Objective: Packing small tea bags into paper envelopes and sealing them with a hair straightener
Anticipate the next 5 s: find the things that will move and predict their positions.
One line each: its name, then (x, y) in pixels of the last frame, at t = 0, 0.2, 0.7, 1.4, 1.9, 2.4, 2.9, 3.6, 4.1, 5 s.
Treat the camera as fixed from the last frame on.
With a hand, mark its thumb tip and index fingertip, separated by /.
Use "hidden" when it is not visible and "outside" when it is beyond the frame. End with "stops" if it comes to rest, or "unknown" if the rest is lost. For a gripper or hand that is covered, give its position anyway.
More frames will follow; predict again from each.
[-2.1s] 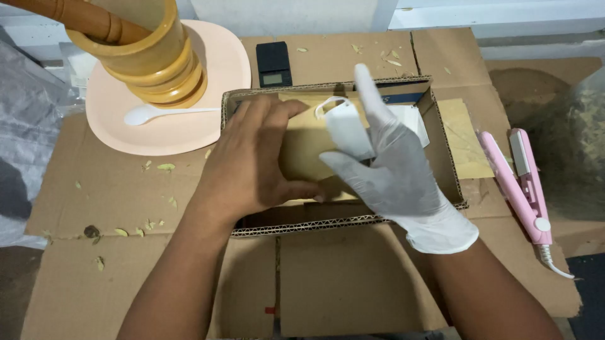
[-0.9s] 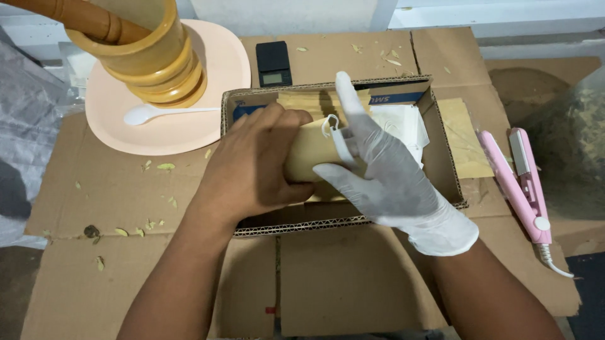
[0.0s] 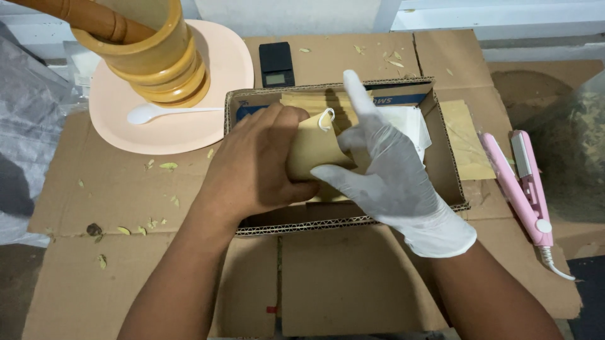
brown paper envelope: (312, 151) (312, 151) (311, 149) (309, 147) (308, 149) (310, 155) (310, 159) (308, 156) (307, 153) (323, 169)
left hand: (317, 194)/(300, 133) (319, 191)/(299, 135) (319, 188)/(299, 129) (318, 190)/(301, 120) (323, 196)/(311, 101) (324, 199)/(318, 104) (315, 198)/(316, 92) (319, 195)/(304, 88) (318, 185)/(289, 77) (317, 168)/(293, 143)
right hand: (318, 169)/(359, 76) (316, 167)/(345, 81) (317, 167)/(349, 82) (324, 155)/(355, 81) (321, 155)/(341, 83) (344, 135)/(345, 81) (336, 135)/(332, 122) (342, 165)/(336, 106) (335, 159)/(362, 84) (342, 146)/(358, 96)

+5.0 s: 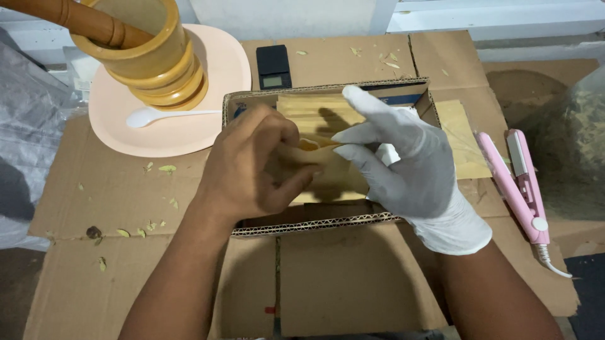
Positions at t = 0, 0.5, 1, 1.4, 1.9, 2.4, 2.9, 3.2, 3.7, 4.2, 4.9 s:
brown paper envelope: (320, 168) (322, 169) (320, 166) (322, 161) (327, 166) (326, 162) (332, 159) (331, 162) (333, 160) (338, 159) (332, 160)
left hand: (314, 167)/(290, 143) (316, 172)/(293, 144) (321, 177)/(294, 135) (302, 148)/(297, 129) (305, 182)/(304, 145) (302, 172)/(300, 142) (309, 164)/(296, 136) (307, 151)/(299, 148) (302, 163)/(291, 159) (304, 165)/(302, 157) (292, 173)/(291, 143)
right hand: (338, 145)/(352, 96) (337, 145)/(351, 94) (345, 141)/(360, 86) (356, 134)/(369, 78) (342, 179)/(338, 156) (347, 168)/(342, 143) (347, 157)/(340, 129) (350, 155)/(340, 131) (351, 154)/(342, 137) (361, 149)/(351, 132) (361, 154)/(350, 118)

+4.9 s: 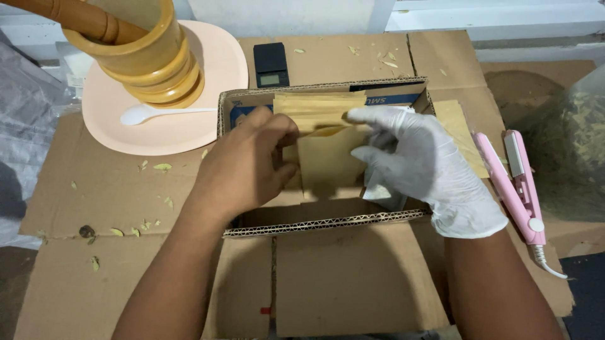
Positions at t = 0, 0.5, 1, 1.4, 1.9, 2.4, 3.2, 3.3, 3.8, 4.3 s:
pink hair straightener: (514, 189) (514, 189) (514, 189) (514, 189) (526, 181) (504, 175) (558, 156) (530, 136) (379, 109) (358, 129)
left hand: (289, 173)/(288, 142) (262, 138)/(285, 110) (370, 182)/(383, 180) (477, 184)/(497, 134) (489, 247)/(494, 193) (481, 235)/(498, 168) (458, 220)/(530, 135) (465, 199)/(529, 118) (305, 159)/(293, 120) (299, 139)/(301, 129)
right hand: (359, 154)/(348, 117) (365, 142)/(363, 113) (406, 166)/(405, 127) (513, 177)/(527, 136) (501, 212)/(519, 172) (487, 200)/(525, 165) (526, 165)/(589, 98) (509, 156)/(575, 103) (382, 135)/(373, 83) (362, 153)/(354, 106)

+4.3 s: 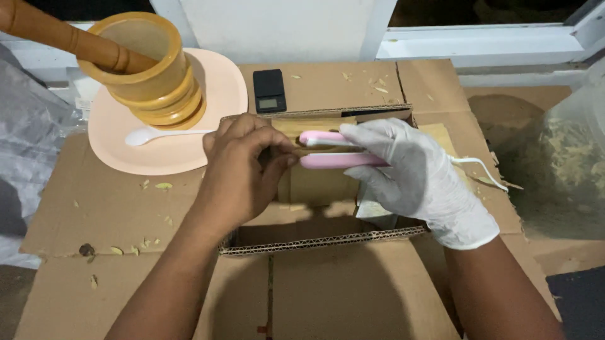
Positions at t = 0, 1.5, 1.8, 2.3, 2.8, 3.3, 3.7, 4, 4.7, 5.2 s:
brown paper envelope: (321, 177) (325, 186) (326, 186) (324, 188) (320, 187) (313, 197) (317, 199) (315, 193) (321, 191) (322, 192)
pink hair straightener: (348, 151) (340, 165) (342, 165) (337, 167) (332, 166) (333, 167) (328, 173) stops
left hand: (293, 159)/(294, 151) (308, 180)/(304, 181) (310, 184)/(298, 183) (318, 193)/(312, 186) (317, 193)/(311, 185) (331, 206)/(289, 184) (324, 191)/(304, 164) (326, 200)/(304, 162) (317, 190)/(310, 166) (321, 188)/(314, 167)
right hand: (351, 173)/(343, 130) (346, 174)/(344, 145) (355, 175)/(345, 146) (347, 177)/(334, 152) (342, 174)/(329, 152) (342, 174)/(330, 155) (335, 182)/(330, 156) (335, 182)/(324, 154) (337, 179)/(328, 155) (338, 182)/(329, 158)

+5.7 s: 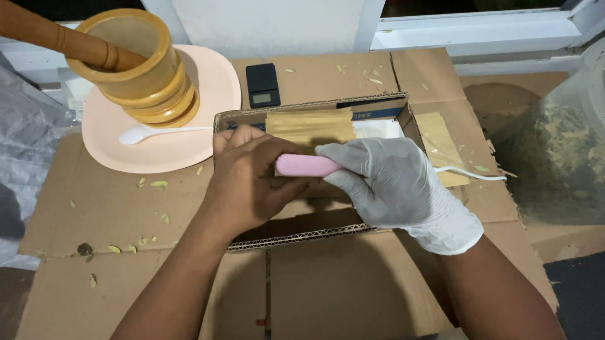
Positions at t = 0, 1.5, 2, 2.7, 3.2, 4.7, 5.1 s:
left hand: (315, 180)/(306, 156) (307, 193)/(303, 126) (306, 185)/(301, 142) (310, 192)/(300, 135) (306, 186)/(294, 149) (310, 191)/(295, 128) (304, 185)/(295, 127)
right hand: (332, 175)/(322, 148) (335, 162)/(327, 138) (328, 166)/(322, 141) (331, 166)/(324, 137) (328, 163)/(323, 136) (332, 166)/(325, 140) (332, 169)/(323, 142)

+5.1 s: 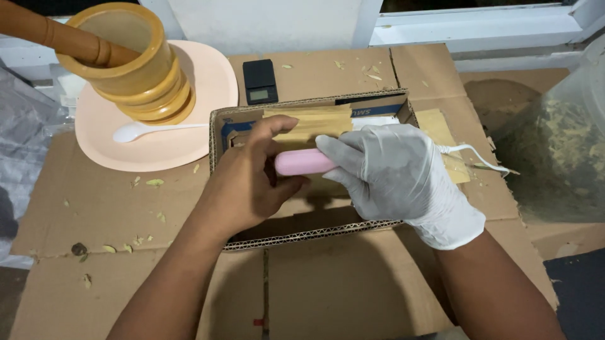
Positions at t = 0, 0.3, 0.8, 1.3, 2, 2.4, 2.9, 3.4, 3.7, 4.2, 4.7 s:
brown paper envelope: (315, 183) (315, 183) (316, 180) (317, 180) (316, 179) (316, 180) (309, 168) (323, 174) stops
pink hair straightener: (318, 161) (318, 163) (318, 160) (318, 160) (317, 160) (317, 160) (338, 128) (356, 132) (369, 139) (475, 128) (501, 158)
left hand: (302, 183)/(293, 124) (304, 184)/(292, 130) (300, 181)/(294, 137) (301, 182)/(294, 141) (299, 182)/(295, 146) (299, 182)/(294, 145) (296, 175)/(288, 127) (306, 166)/(290, 125) (332, 146)/(334, 101) (467, 121)/(477, 88) (519, 165)/(512, 142)
right hand: (331, 166)/(321, 140) (329, 169)/(320, 142) (330, 167)/(321, 139) (328, 167)/(320, 139) (325, 165)/(317, 140) (325, 166)/(318, 140) (340, 142)/(336, 101) (373, 146)/(361, 104) (382, 161)/(367, 109) (454, 143)/(482, 119) (499, 172)/(501, 165)

